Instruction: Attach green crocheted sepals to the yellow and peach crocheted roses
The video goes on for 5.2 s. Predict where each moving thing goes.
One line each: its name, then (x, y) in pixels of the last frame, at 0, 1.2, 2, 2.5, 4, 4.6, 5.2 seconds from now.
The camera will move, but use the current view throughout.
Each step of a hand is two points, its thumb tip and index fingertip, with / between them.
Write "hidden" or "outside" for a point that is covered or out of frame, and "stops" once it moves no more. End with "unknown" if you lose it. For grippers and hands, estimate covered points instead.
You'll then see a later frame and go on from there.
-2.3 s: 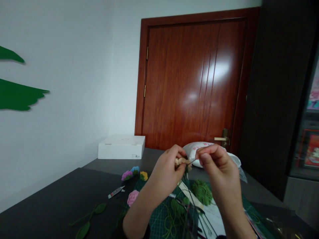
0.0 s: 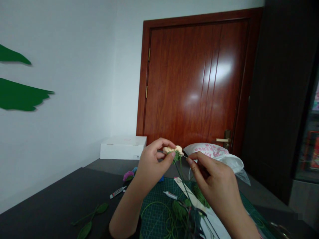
peach crocheted rose with green sepal and wire stem: (174, 152) (180, 167) (182, 171) (184, 172) (184, 155) (179, 154) (181, 156)
metal needle threaded with green yarn: (185, 157) (189, 165) (189, 168) (190, 168) (191, 155) (187, 156) (207, 153)
left hand: (175, 153)/(175, 149) (176, 169)/(185, 163) (182, 173)/(185, 166) (185, 174)/(187, 166) (184, 155)/(183, 145) (183, 157)/(180, 147) (184, 159)/(184, 150)
right hand: (191, 162)/(188, 164) (196, 163)/(194, 169) (194, 163)/(195, 172) (194, 163)/(195, 173) (194, 154)/(192, 160) (191, 157)/(188, 152) (210, 148)/(204, 157)

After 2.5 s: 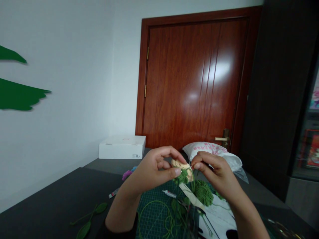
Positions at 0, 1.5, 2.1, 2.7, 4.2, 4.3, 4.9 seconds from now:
peach crocheted rose with green sepal and wire stem: (183, 171) (183, 154) (178, 152) (180, 155) (162, 144) (165, 145) (173, 148)
metal needle threaded with green yarn: (189, 167) (190, 154) (186, 155) (206, 152) (246, 141) (223, 143) (185, 155)
left hand: (184, 173)/(186, 165) (182, 154)/(182, 144) (181, 156)/(179, 146) (183, 158)/(183, 149) (164, 145)/(162, 139) (166, 145)/(164, 139) (175, 150)/(177, 144)
right hand: (193, 162)/(194, 172) (193, 153)/(191, 159) (190, 156)/(187, 151) (208, 146)/(203, 156) (238, 149)/(233, 165) (218, 151)/(215, 159) (190, 161)/(189, 164)

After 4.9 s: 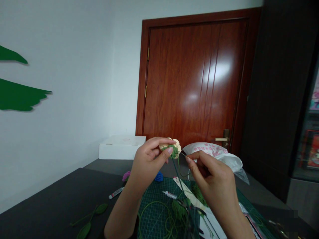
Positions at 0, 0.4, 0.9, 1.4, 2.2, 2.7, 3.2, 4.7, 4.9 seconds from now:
peach crocheted rose with green sepal and wire stem: (172, 148) (173, 148) (177, 149) (178, 151) (183, 150) (186, 154) (184, 156) (184, 157) (183, 158)
left hand: (173, 150)/(175, 144) (172, 154)/(173, 151) (169, 156)/(173, 158) (173, 155)/(176, 161) (178, 158)/(183, 154) (181, 164)/(188, 159) (176, 161)/(179, 163) (178, 165)/(181, 165) (176, 156)/(176, 156)
right hand: (189, 161)/(187, 164) (192, 160)/(190, 164) (188, 158)/(187, 158) (184, 161)/(183, 157) (186, 160)/(186, 159) (188, 164)/(188, 166) stops

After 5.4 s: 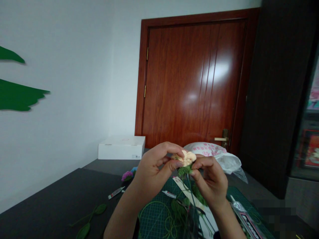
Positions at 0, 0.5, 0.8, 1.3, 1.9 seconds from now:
left hand: (182, 162)/(185, 160) (180, 160)/(182, 157) (180, 159)/(180, 153) (176, 162)/(184, 163) (174, 157)/(179, 159)
right hand: (190, 170)/(193, 172) (190, 166)/(193, 163) (186, 165)/(186, 166) (186, 162)/(187, 165) (186, 162)/(187, 165)

